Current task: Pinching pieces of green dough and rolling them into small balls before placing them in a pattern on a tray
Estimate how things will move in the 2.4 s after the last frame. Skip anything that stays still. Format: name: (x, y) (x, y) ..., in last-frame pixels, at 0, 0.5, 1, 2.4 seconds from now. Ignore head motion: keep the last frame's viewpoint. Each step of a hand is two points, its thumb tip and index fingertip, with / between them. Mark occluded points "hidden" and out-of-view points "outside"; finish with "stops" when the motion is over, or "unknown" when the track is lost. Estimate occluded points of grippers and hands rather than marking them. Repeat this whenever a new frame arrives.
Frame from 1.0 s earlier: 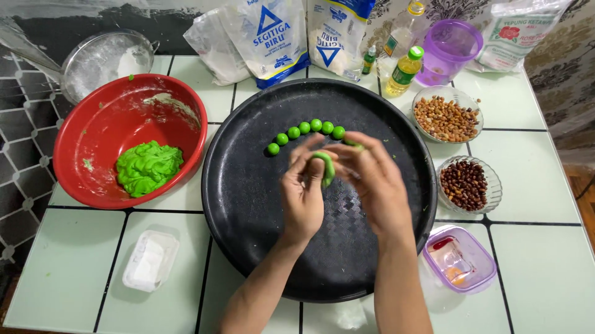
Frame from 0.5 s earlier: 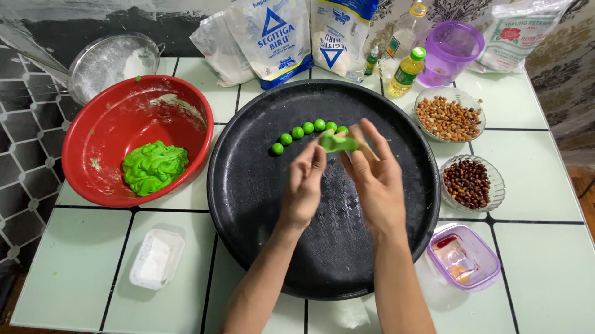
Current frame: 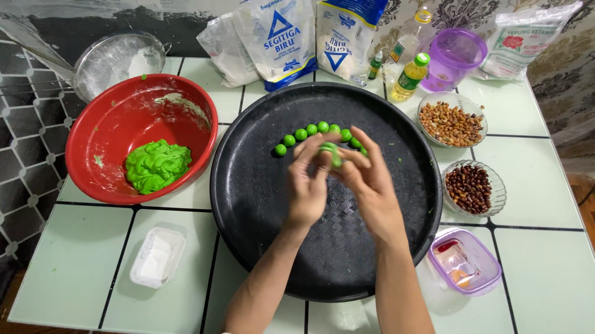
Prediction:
small piece of green dough: (332, 154) (346, 156) (335, 160) (340, 160)
right hand: (345, 160)/(353, 127) (357, 159)/(373, 123) (345, 164)/(353, 130) (344, 166)/(355, 132)

